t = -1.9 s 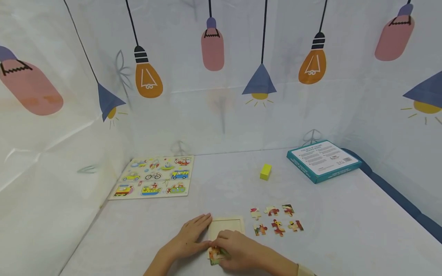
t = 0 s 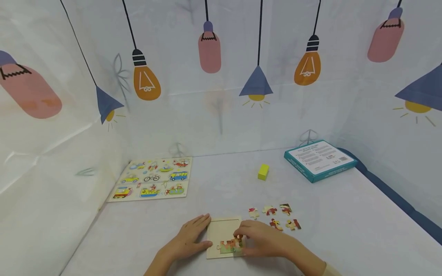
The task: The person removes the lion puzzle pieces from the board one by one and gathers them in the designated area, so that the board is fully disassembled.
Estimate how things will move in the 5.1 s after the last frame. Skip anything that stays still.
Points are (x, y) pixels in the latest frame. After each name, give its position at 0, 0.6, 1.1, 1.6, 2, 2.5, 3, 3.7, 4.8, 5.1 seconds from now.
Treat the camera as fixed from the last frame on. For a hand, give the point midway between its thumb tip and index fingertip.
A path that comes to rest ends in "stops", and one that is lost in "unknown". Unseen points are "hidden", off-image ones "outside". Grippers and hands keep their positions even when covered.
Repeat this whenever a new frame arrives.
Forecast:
orange and green corner puzzle piece: (239, 239) (252, 244) (261, 244) (264, 246) (263, 247) hidden hidden hidden hidden hidden
right hand: (238, 249) (255, 248) (263, 249) (266, 251) (260, 250) (243, 244) (228, 247) (224, 249) (223, 253) (223, 256)

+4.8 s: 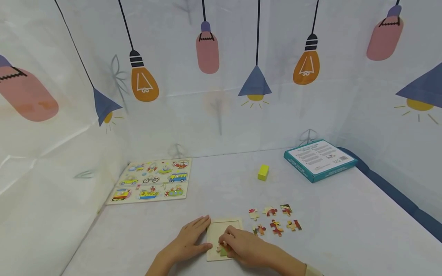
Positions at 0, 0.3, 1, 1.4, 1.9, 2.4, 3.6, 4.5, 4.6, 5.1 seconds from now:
green and orange edge puzzle piece: (223, 250) (224, 249) (225, 249) (225, 249) (227, 246) (228, 247) (237, 233) (275, 234) (276, 236) (283, 248)
right hand: (223, 255) (223, 258) (222, 255) (223, 254) (226, 251) (225, 250) (236, 230) (274, 233) (276, 233) (280, 244)

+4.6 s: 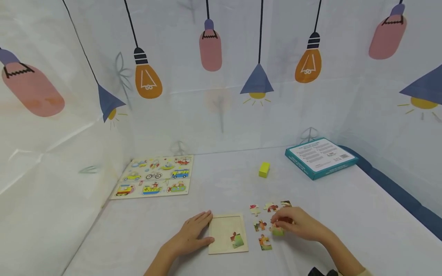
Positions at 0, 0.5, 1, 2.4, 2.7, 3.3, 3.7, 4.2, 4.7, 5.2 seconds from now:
green and orange edge puzzle piece: (277, 231) (283, 242) (283, 242) hidden hidden hidden (284, 241) stops
right hand: (276, 228) (281, 239) (281, 246) (261, 245) (250, 245) (237, 248) (236, 248) (237, 249) (236, 249) (234, 253)

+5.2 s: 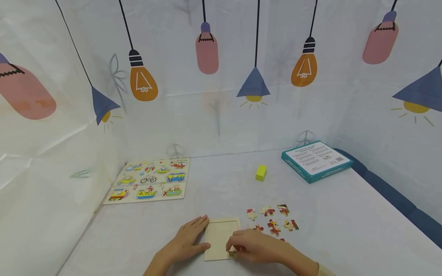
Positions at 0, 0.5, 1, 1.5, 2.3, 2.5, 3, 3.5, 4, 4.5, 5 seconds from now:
green and brown corner puzzle piece: (233, 252) (237, 257) (243, 242) (256, 233) (284, 235) (289, 236) (297, 243) (299, 243) (300, 243) (301, 244) hidden
right hand: (231, 259) (233, 260) (240, 245) (255, 234) (285, 232) (288, 234) (295, 239) stops

